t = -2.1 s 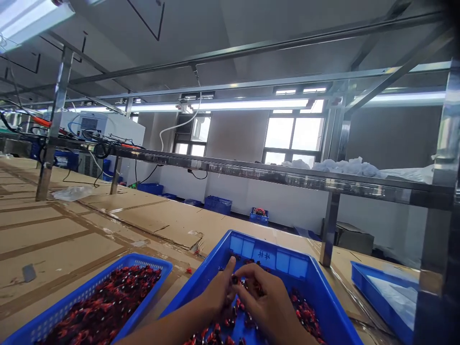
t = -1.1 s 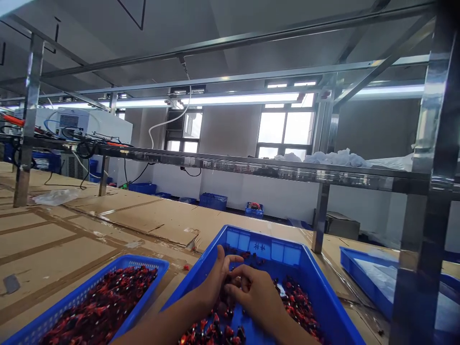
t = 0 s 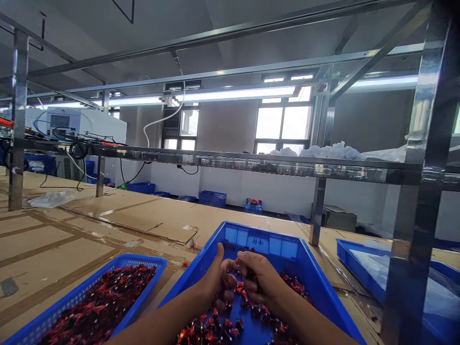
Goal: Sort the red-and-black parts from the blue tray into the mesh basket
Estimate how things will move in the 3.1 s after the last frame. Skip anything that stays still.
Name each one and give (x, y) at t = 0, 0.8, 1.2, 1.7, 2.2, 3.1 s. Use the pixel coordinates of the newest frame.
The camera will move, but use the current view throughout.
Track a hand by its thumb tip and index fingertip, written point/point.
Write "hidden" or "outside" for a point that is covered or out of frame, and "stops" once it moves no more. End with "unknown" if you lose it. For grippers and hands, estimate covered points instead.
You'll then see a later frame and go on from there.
left hand: (222, 244)/(239, 271) (223, 244)/(236, 266) (225, 248)/(237, 281) (212, 241)/(233, 261) (232, 268)/(236, 264) (238, 268)/(240, 274)
right hand: (240, 254)/(239, 266) (243, 250)/(241, 261) (244, 246)/(246, 267) (229, 271)/(228, 277) (227, 262)/(231, 280) (250, 239)/(239, 257)

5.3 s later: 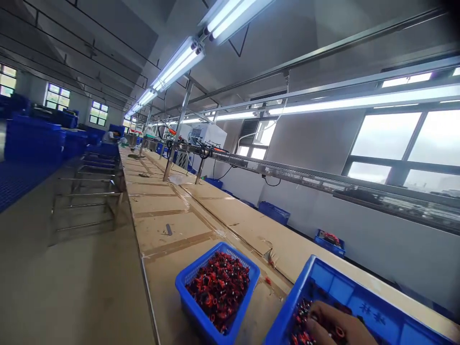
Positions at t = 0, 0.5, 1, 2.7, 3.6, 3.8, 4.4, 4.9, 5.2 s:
handful of red-and-black parts: hidden hidden hidden (366, 337) (367, 341) (365, 343) stops

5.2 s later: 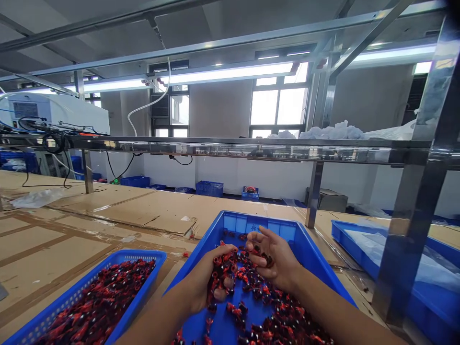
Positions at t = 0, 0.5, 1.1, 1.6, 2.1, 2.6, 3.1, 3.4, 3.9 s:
handful of red-and-black parts: (221, 274) (224, 277) (224, 275) (231, 267) (230, 270) (232, 271) (224, 283) (224, 279) (224, 278)
handful of red-and-black parts: (263, 257) (261, 261) (258, 266) (261, 264) (261, 266) stops
left hand: (233, 245)/(236, 259) (237, 250)/(240, 262) (237, 250)/(240, 257) (245, 272)/(245, 274) (247, 274)/(245, 275) (248, 273)/(246, 276) (237, 257)/(239, 271) (235, 253)/(236, 268) (235, 251)/(238, 265)
right hand: (257, 231)/(250, 239) (240, 254)/(251, 265) (249, 253)/(247, 260) (252, 246)/(252, 255) (238, 251)/(247, 261) (247, 250)/(253, 260) (230, 278)/(231, 267) (234, 265)/(235, 263) (250, 248)/(250, 256)

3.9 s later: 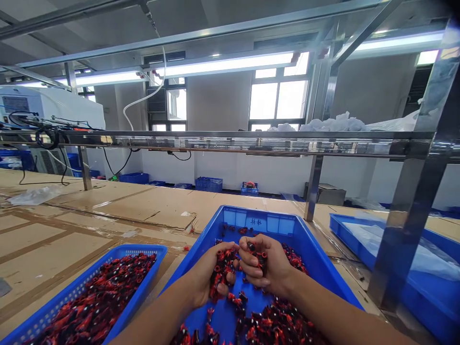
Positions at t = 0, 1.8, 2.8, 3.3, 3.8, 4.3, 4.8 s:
right hand: (249, 240)/(249, 248) (143, 273)/(159, 281) (222, 249)/(225, 251) (243, 266)/(236, 259) (250, 262)/(245, 256) (252, 253)/(249, 247) (243, 256)/(249, 267)

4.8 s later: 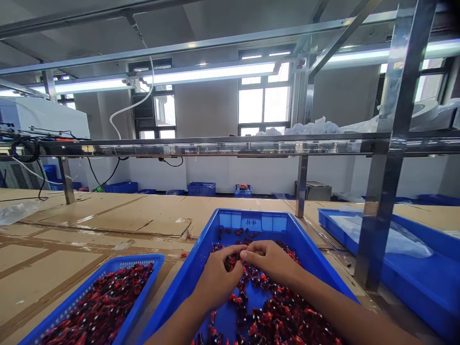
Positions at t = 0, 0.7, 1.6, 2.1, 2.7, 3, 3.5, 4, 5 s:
handful of red-and-black parts: (232, 262) (232, 261) (232, 262) (233, 268) (230, 268) (231, 277) (233, 272) (231, 272) (231, 280)
handful of red-and-black parts: hidden hidden hidden hidden (267, 258) (265, 261) (263, 266) (262, 270) hidden
left hand: (243, 259)/(248, 246) (245, 259)/(246, 246) (245, 263)/(249, 248) (241, 257)/(241, 238) (239, 256)/(242, 244) (238, 256)/(243, 258) (238, 253)/(241, 258) (238, 252)/(240, 258) (242, 261)/(242, 272)
right hand: (241, 254)/(247, 264) (241, 268)/(243, 256) (245, 247)/(247, 257) (254, 252)/(254, 253) (263, 246)/(257, 249) (233, 272)/(244, 272) (241, 255)/(247, 265) (248, 253)/(249, 264) (238, 291)/(243, 284)

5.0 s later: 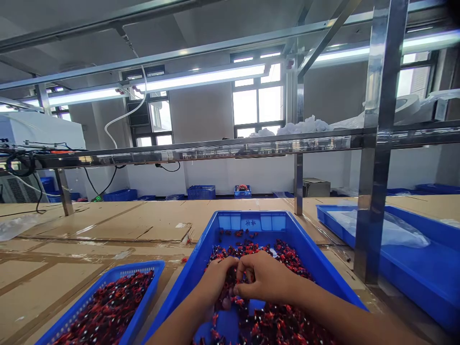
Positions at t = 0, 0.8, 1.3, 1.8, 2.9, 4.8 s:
handful of red-and-black parts: (230, 282) (226, 275) (226, 272) (226, 269) (227, 271) hidden
left hand: (240, 263)/(241, 273) (232, 252)/(235, 264) (232, 253)/(234, 263) (226, 247)/(229, 257) (229, 242)/(235, 259) unknown
right hand: (237, 292)/(242, 285) (232, 275)/(229, 268) (229, 270)/(240, 283) (231, 279)/(226, 274) (239, 251)/(241, 270) unknown

